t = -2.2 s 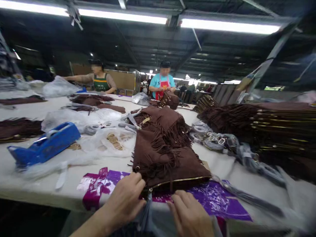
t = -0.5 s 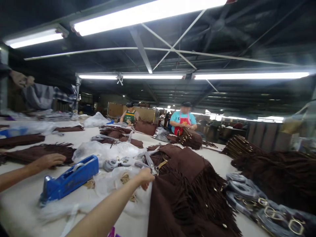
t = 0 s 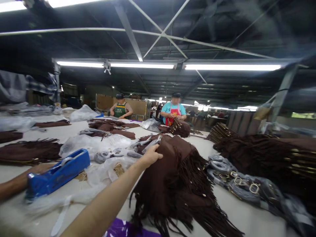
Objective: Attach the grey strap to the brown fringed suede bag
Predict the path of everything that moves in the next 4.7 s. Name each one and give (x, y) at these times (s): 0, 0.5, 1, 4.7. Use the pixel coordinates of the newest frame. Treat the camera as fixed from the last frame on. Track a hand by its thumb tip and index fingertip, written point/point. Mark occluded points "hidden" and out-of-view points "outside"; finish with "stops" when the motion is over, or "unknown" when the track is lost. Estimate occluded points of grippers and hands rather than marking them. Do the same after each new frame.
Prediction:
brown fringed suede bag: (165, 172) (184, 205) (179, 206) (177, 204)
left hand: (162, 158)/(165, 152) (198, 226)/(203, 226) outside (189, 216)/(186, 233)

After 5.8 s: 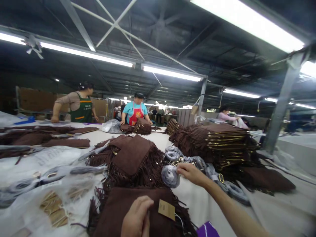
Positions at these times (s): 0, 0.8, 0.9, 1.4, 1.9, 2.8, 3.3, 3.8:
brown fringed suede bag: (138, 211) (138, 211) (138, 211) (138, 211) (138, 211) (143, 218) (140, 214) (140, 212)
coiled grey strap with gold clasps: (170, 176) outside outside outside outside outside outside outside
left hand: (146, 210)/(155, 203) outside/(132, 230) outside/(135, 233) outside outside (125, 212)/(124, 220) outside (153, 235)/(161, 231)
right hand: (177, 170)/(178, 176) outside outside outside/(138, 235) outside outside outside outside

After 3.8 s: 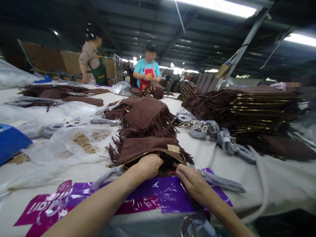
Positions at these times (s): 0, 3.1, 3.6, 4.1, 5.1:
brown fringed suede bag: (149, 153) (148, 155) (142, 155) stops
coiled grey strap with gold clasps: (197, 226) hidden (182, 178) (177, 177) (183, 186)
right hand: (177, 171)/(180, 179) (174, 162)/(166, 161) (171, 139)/(168, 142) (171, 126)/(166, 131) (174, 147)/(172, 153)

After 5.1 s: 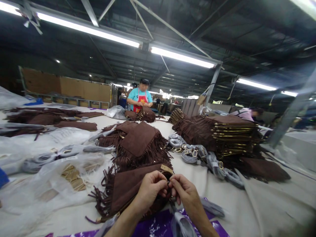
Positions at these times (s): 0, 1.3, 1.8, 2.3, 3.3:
brown fringed suede bag: (138, 188) (141, 187) (145, 187) (139, 191) (138, 197)
coiled grey strap with gold clasps: (183, 225) outside hidden hidden hidden
left hand: (166, 184)/(166, 184) (165, 183)/(166, 188) (131, 203)/(140, 196) (134, 205)/(141, 208) outside
right hand: (171, 178)/(169, 185) (181, 215)/(178, 194) unknown

